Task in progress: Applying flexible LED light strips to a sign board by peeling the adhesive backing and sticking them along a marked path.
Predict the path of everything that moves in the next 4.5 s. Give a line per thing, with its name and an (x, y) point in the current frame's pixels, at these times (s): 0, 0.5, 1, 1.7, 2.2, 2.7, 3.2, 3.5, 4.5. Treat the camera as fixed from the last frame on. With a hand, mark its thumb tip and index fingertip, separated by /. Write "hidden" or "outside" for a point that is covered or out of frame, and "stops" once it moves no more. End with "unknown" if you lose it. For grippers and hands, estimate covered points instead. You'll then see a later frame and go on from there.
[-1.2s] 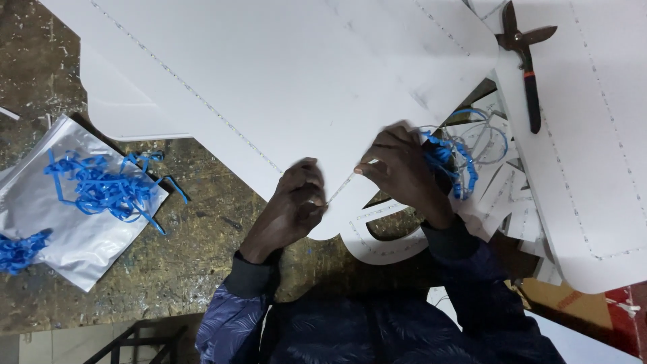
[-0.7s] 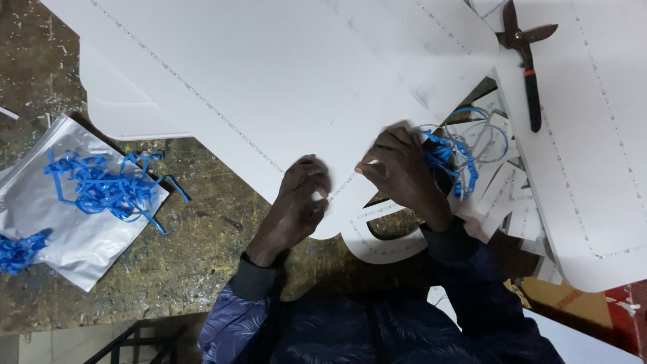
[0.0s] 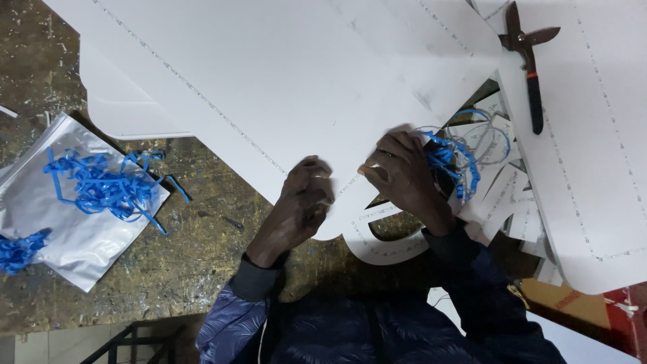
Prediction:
large white rounded sign board: (290, 74) (290, 74) (290, 74) (290, 74) (290, 74) (290, 74) (290, 68) (289, 65) outside
flexible LED strip with blue backing: (362, 171) (352, 162) (371, 173) (379, 168) (404, 168) (440, 181) (469, 211) stops
left hand: (325, 205)/(331, 204) (322, 205)/(330, 205) (326, 198)/(333, 196) (330, 205)/(332, 195) (329, 197)/(331, 192) (373, 212)/(350, 177) (368, 221)/(369, 189) (369, 227)/(374, 209) (299, 170)/(301, 158)
right hand: (363, 170)/(368, 169) (358, 168)/(367, 157) (367, 178)/(363, 171) (348, 203)/(330, 211) (346, 206)/(332, 213) (390, 178)/(382, 174) (427, 166)/(435, 154) (383, 152)/(378, 141) (341, 128)/(335, 119)

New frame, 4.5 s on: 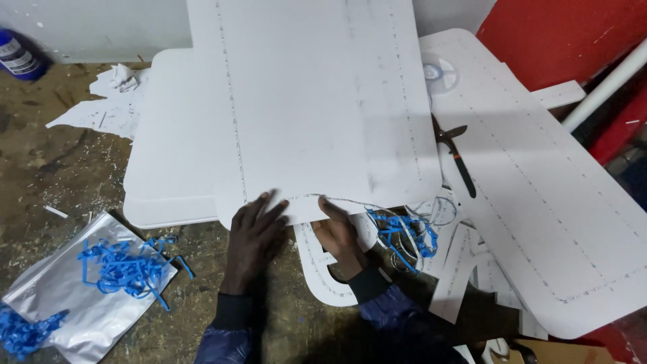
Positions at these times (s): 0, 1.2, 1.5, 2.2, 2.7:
large white rounded sign board: (315, 101) (316, 120) stops
flexible LED strip with blue backing: (346, 200) (347, 192) (375, 183) (338, 181) (338, 170)
left hand: (286, 231)/(287, 222) (283, 223)/(281, 213) (296, 218)/(284, 203) (295, 220)/(297, 202) (298, 218)/(292, 196)
right hand: (316, 197)/(312, 191) (365, 195)/(362, 196) (461, 176)/(455, 175) (353, 192)/(353, 188) (365, 187)/(358, 186)

